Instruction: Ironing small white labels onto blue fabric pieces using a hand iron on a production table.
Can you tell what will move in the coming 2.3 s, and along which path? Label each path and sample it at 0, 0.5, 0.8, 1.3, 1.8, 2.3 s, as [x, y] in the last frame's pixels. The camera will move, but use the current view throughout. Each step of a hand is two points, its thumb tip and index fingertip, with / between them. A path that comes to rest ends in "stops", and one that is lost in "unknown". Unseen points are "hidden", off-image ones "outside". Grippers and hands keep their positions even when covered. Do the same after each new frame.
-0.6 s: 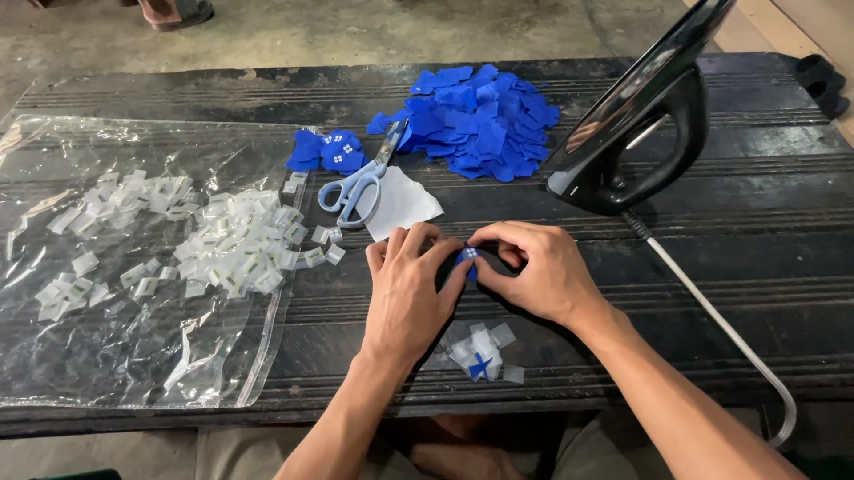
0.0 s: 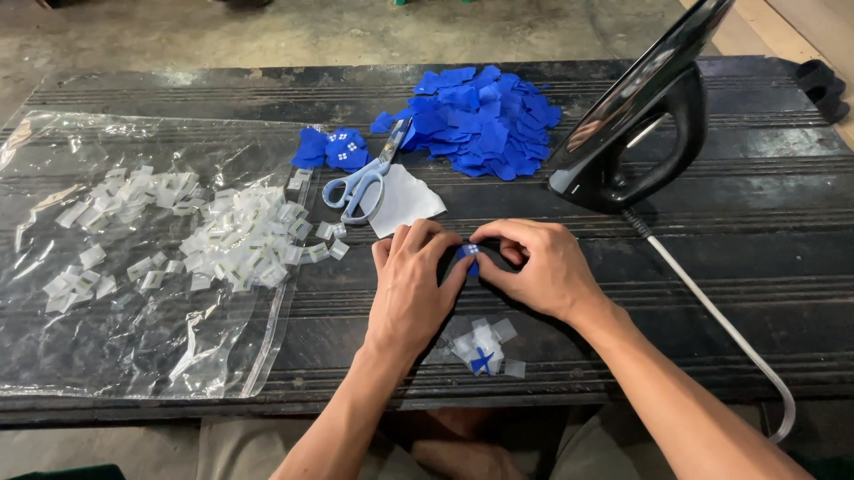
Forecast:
small blue fabric piece with white label: [470, 256] [468, 254] [468, 250] [468, 233] stops
left hand: [472, 262]/[461, 247] [467, 260]/[460, 247] [466, 255]/[460, 244] [460, 236]/[461, 225] stops
right hand: [476, 256]/[474, 240] [473, 257]/[472, 237] [474, 252]/[474, 228] [474, 235]/[476, 217] [470, 236]/[473, 224] [469, 236]/[472, 233]

